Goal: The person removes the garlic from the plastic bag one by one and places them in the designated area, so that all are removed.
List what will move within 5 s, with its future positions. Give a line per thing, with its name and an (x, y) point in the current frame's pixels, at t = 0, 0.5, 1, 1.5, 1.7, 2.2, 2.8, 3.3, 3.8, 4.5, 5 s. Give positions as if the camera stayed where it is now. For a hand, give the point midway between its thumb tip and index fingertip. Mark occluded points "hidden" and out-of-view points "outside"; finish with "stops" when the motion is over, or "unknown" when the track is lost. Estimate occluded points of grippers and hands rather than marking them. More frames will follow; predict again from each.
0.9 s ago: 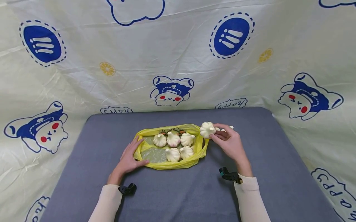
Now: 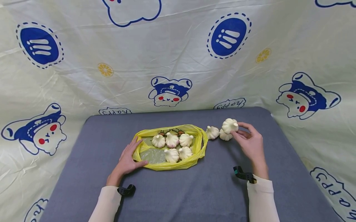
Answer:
white garlic bulb: (230, 126) (239, 128) (241, 130) (240, 135) stops
right hand: (239, 128) (248, 130) (250, 132) (249, 135) (248, 135) (248, 135) (249, 136) (247, 129) (234, 126) (202, 133) (187, 134)

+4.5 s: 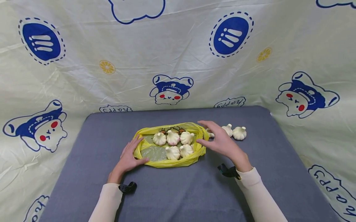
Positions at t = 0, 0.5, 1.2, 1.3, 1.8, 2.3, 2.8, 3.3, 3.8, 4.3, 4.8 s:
right hand: (203, 131) (188, 132) (172, 133) (170, 132) (164, 131) (162, 133) (162, 134) (164, 134) (163, 136) stops

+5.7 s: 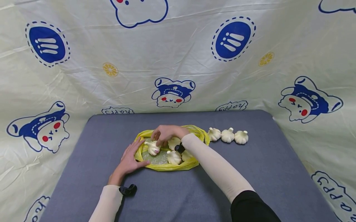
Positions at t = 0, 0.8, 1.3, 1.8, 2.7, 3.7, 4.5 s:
white garlic bulb: (154, 148) (153, 151) (154, 145) (155, 142) (167, 135) (194, 138) (225, 133)
right hand: (160, 143) (160, 147) (161, 142) (163, 139) (177, 133) (205, 137) (235, 133)

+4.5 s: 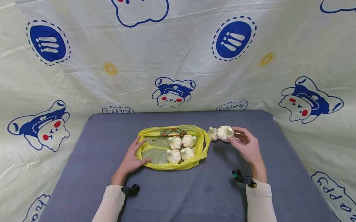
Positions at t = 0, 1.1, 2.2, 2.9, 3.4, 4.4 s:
white garlic bulb: (225, 133) (259, 133) (255, 136) stops
right hand: (235, 133) (268, 135) (264, 137) (263, 138) (265, 136) (243, 130)

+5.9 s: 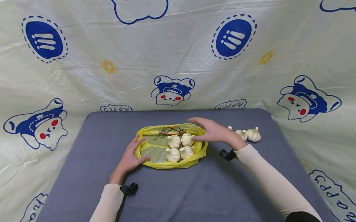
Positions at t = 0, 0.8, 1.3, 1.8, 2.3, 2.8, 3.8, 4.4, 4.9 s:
white garlic bulb: (174, 141) (174, 141) (174, 141) (174, 142) (174, 141) (175, 139) (181, 131) (195, 132) (211, 135)
right hand: (195, 129) (178, 134) (177, 136) (178, 140) (179, 140) (179, 136) (187, 129) (202, 130) (218, 133)

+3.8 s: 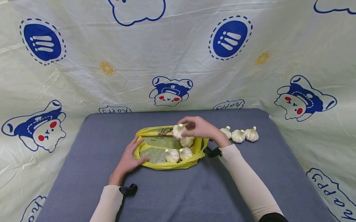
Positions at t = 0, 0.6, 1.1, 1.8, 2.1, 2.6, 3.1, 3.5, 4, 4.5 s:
white garlic bulb: (179, 131) (193, 132) (209, 135) (215, 145) (214, 146) (213, 146) stops
right hand: (186, 130) (201, 130) (216, 133) (223, 143) (221, 144) (221, 144) (221, 143) (220, 144) (223, 141) (214, 136)

